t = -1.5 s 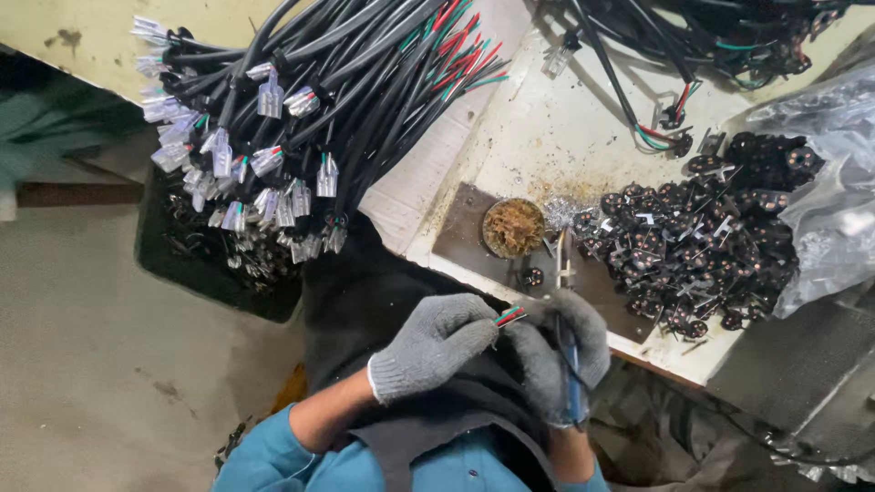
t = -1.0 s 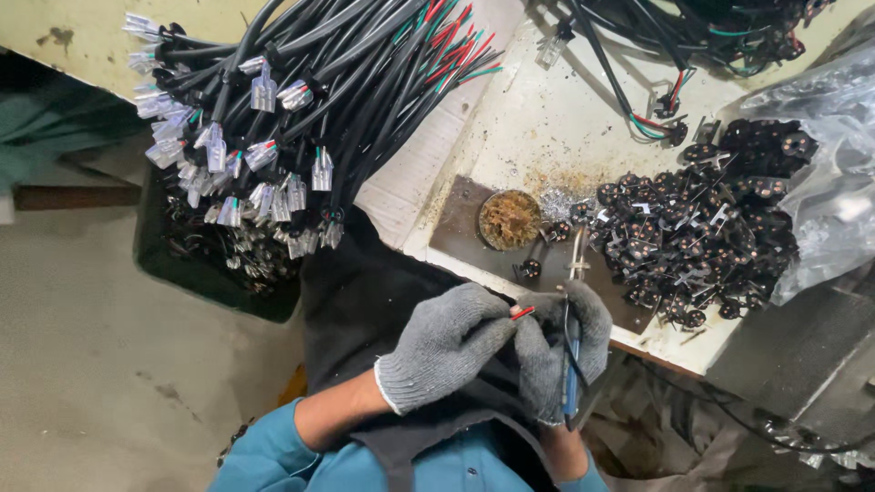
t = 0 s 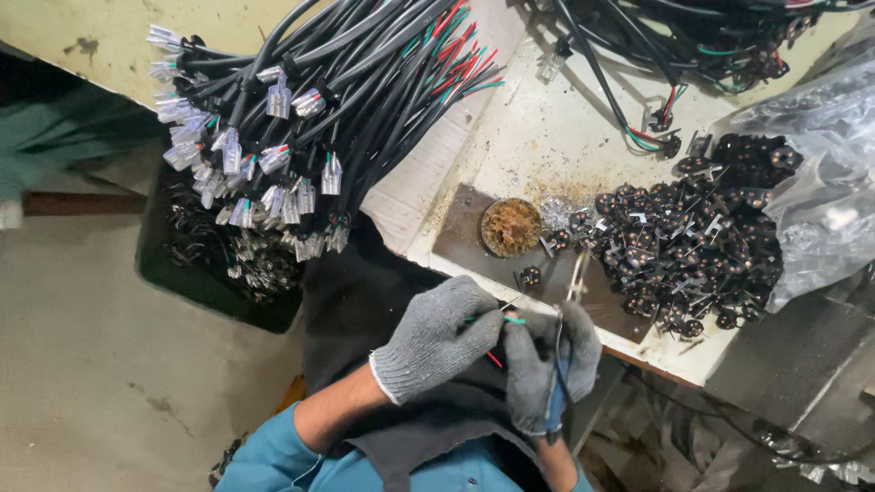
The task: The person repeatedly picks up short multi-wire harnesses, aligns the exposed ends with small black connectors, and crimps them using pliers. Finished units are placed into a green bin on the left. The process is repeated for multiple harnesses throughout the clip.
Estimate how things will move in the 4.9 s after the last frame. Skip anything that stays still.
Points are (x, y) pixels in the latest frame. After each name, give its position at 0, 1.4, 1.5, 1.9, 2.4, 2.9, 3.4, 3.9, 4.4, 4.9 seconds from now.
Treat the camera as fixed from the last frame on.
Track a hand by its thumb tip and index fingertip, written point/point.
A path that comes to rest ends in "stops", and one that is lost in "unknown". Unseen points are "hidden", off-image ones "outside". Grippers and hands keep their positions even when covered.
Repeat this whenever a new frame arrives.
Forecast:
blue-handled soldering iron: (565, 339) (570, 384) (565, 381) (551, 395) (541, 386) (570, 383) (558, 380) (549, 377) (557, 378) (698, 395)
small round black connector: (529, 277) (494, 296) (493, 300) (492, 299) (490, 294) (491, 294) (494, 295) stops
left hand: (496, 317)/(492, 308) (485, 327)/(476, 313) (486, 327)/(477, 315) (482, 332)/(478, 310) (490, 328)/(473, 319) (494, 323)/(475, 318) (496, 325)/(475, 317) (499, 321)/(478, 314) (495, 317)/(479, 311) (498, 310)/(480, 303)
right hand: (512, 326)/(568, 306) (554, 379)/(558, 352) (548, 375)/(553, 349) (528, 378)/(540, 360) (532, 368)/(535, 352) (552, 376)/(555, 350) (542, 367)/(548, 345) (525, 377)/(535, 349) (537, 360)/(541, 340) (629, 329)/(636, 308)

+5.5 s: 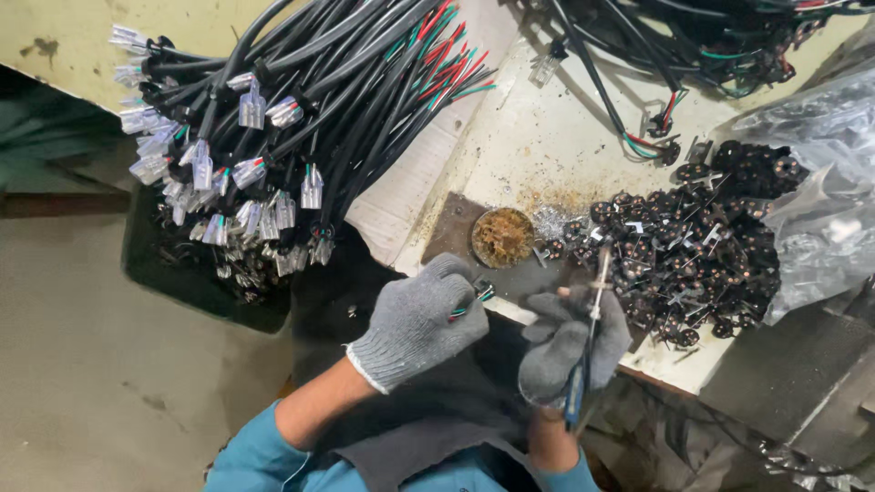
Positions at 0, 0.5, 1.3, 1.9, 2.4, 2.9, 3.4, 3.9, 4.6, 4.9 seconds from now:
blue-handled soldering iron: (588, 342) (633, 424) (572, 373) (543, 354) (560, 356) (554, 342) (569, 341) (577, 332) (572, 343) (508, 329)
black cable harness with red and green wires: (461, 312) (447, 304) (451, 300) (484, 319) (494, 332) (495, 331) (503, 335) (471, 272) (465, 305) (450, 302)
small round black connector: (483, 290) (470, 279) (474, 274) (496, 297) (493, 315) (492, 317) (500, 324) (494, 315) (485, 303) (482, 298)
left hand: (480, 309)/(462, 306) (471, 303)/(452, 298) (475, 289)/(457, 283) (485, 349)/(494, 316) (489, 349)/(488, 333) (484, 344)/(484, 329) (490, 348)/(490, 339) (465, 281)/(461, 277) (482, 304)/(469, 304) (470, 297)/(466, 293)
right hand: (578, 337)/(606, 295) (603, 404)/(623, 374) (554, 354)/(564, 325) (505, 354)/(527, 333) (503, 351)/(568, 311) (500, 341)/(550, 305) (530, 326)/(580, 301) (543, 317)/(579, 304) (536, 317)/(554, 312) (464, 309)/(501, 296)

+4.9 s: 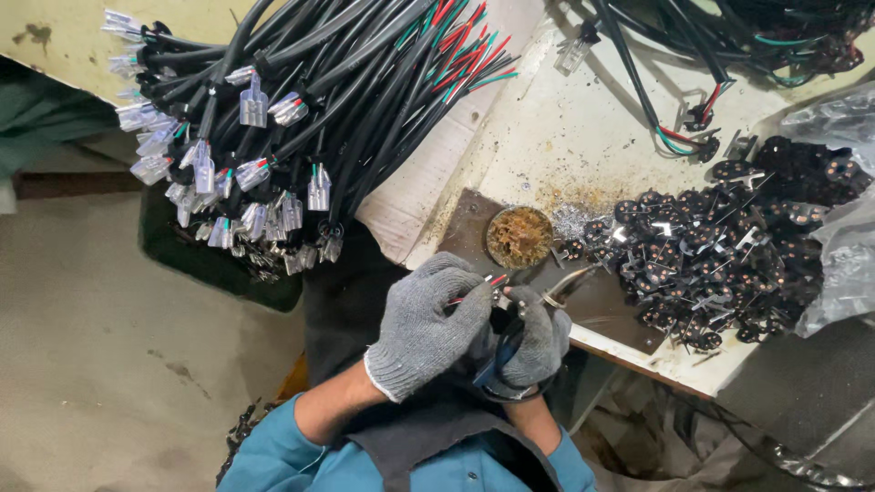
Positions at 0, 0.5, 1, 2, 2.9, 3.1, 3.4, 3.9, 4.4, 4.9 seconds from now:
blue-handled soldering iron: (524, 324) (533, 324) (531, 322) (543, 376) (566, 362) (570, 362) (572, 359) (568, 361) (565, 353) (569, 350)
black cable harness with red and green wires: (465, 295) (496, 287) (489, 288) (492, 287) (493, 284) (494, 287) (497, 285) stops
left hand: (486, 293)/(482, 288) (488, 299)/(488, 284) (501, 306)/(479, 299) (500, 307)/(477, 299) (505, 303)/(480, 296) (506, 301)/(479, 299) (507, 306)/(481, 297) (508, 303)/(483, 297) (510, 297)/(487, 289) (508, 294)/(484, 288)
right hand: (478, 302)/(517, 290) (505, 293)/(521, 290) (516, 290)/(524, 289) (526, 365)/(536, 343) (554, 343)/(552, 321) (555, 349)/(554, 324) (564, 356)/(564, 325) (549, 350)/(553, 323) (545, 339)/(546, 316) (555, 339)/(557, 314)

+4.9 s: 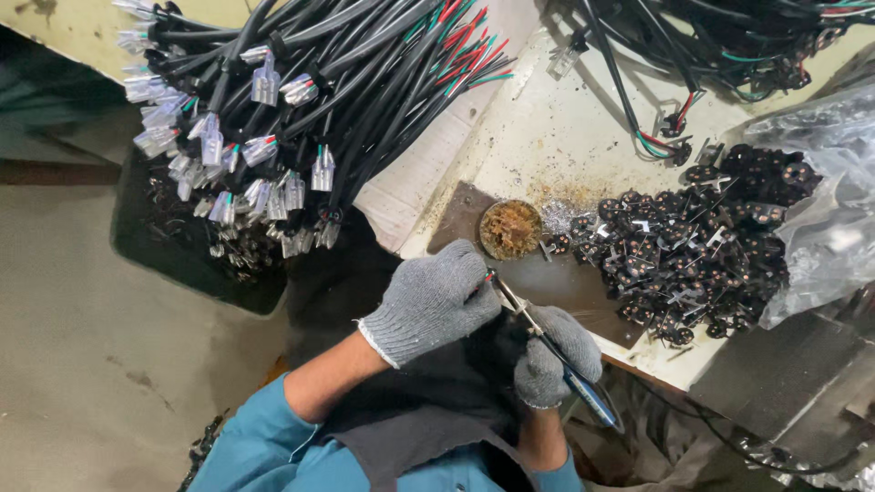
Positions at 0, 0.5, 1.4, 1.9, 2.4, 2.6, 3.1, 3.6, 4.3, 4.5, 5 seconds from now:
blue-handled soldering iron: (552, 348) (689, 387) (560, 318) (581, 331) (558, 308) (552, 306) (535, 303) (532, 292) (536, 266) (558, 307) (616, 333)
black cable harness with red and green wires: (485, 277) (483, 269) (446, 266) (456, 268) (458, 257) (453, 255) (446, 253) (433, 242) outside stops
small round black connector: (491, 273) (491, 267) (465, 257) (470, 255) (465, 254) (463, 254) (459, 253) (460, 248) hidden hidden hidden
small round black connector: hidden hidden hidden hidden hidden (572, 221) (572, 221) (569, 236) (563, 260) (561, 268) (554, 270)
left hand: (495, 292)/(473, 285) (494, 279)/(474, 273) (467, 272)/(445, 271) (470, 268)/(450, 268) (463, 268)/(448, 266) (459, 267)/(444, 267) (460, 266)/(439, 264) (445, 260)/(430, 245) outside (388, 154)/(368, 69) (356, 44)/(331, 24)
right hand: (539, 338)/(541, 314) (675, 359)/(658, 306) (544, 287)/(560, 276) (566, 278)/(589, 269) (541, 277)/(563, 270) (535, 287)/(549, 274) (528, 285)/(540, 270) (519, 279)/(532, 256) (523, 267)/(533, 249) (564, 266)/(594, 257) (604, 286)/(647, 267)

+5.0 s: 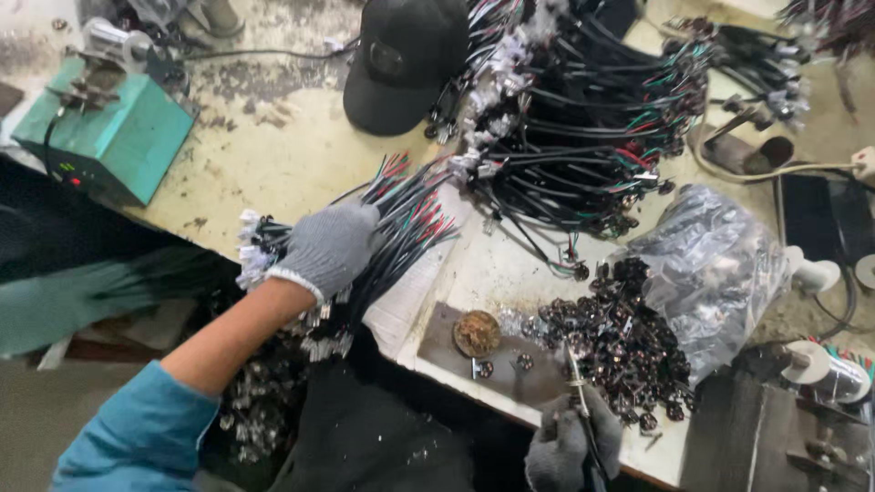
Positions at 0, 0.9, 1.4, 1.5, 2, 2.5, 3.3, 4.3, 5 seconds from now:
blue-handled soldering iron: (585, 417) (531, 449) (623, 432) (581, 448) (563, 454) (547, 452) (526, 454) (546, 446) (510, 425)
black cable harness with red and green wires: (383, 212) (481, 433) (485, 418) (482, 419) (490, 448) (486, 448) (471, 433) (482, 440) (465, 370)
left hand: (379, 237)/(365, 229) (465, 443)/(474, 443) (479, 426)/(481, 429) (479, 426)/(481, 431) (480, 437)/(481, 460) (478, 442)/(480, 469) (455, 443)/(465, 448) (476, 430)/(476, 429) (463, 366)/(461, 370)
right hand: (566, 377)/(590, 356) (523, 425)/(540, 407) (561, 426)/(605, 403) (538, 433)/(582, 403) (517, 459)/(557, 423) (500, 456)/(536, 418) (479, 447)/(517, 415) (501, 439)/(540, 407) (491, 402)/(506, 390)

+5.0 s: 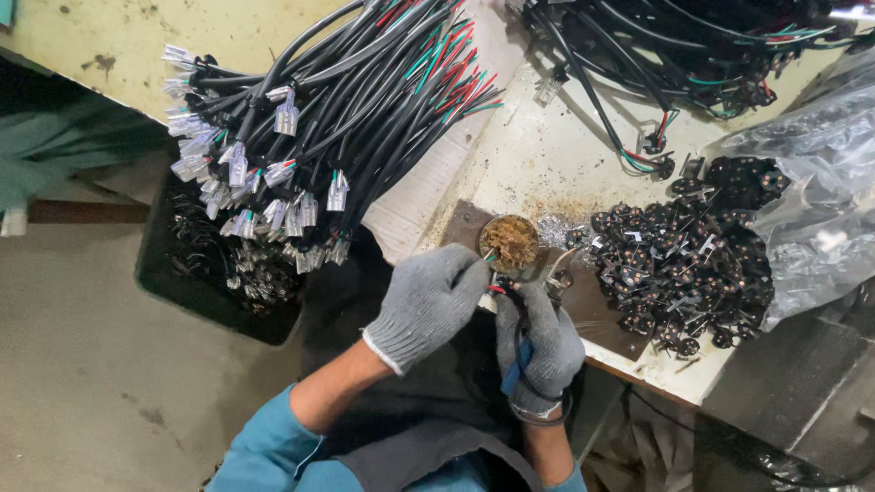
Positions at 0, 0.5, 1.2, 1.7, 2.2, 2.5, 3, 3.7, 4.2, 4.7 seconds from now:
blue-handled soldering iron: (530, 328) (569, 387) (535, 394) (540, 389) (587, 381) (564, 391) (588, 391) (550, 401) (564, 389) (620, 378)
black cable harness with red and green wires: (487, 273) (494, 311) (496, 310) (494, 306) (496, 306) (496, 308) (501, 308) (495, 311) (499, 314) (501, 299)
left hand: (485, 270)/(481, 271) (494, 315)/(486, 305) (494, 322)/(484, 312) (499, 324)/(481, 317) (502, 324)/(484, 318) (506, 322)/(486, 316) (505, 321)/(484, 317) (502, 331)/(482, 324) (506, 333)/(481, 329) (506, 310)/(487, 309)
right hand: (510, 302)/(530, 291) (554, 373)/(556, 349) (520, 378)/(528, 362) (524, 368)/(529, 353) (562, 373)/(562, 345) (544, 362)/(549, 350) (560, 370)/(567, 351) (531, 377)/(540, 366) (536, 376)/(544, 360) (603, 385)/(614, 359)

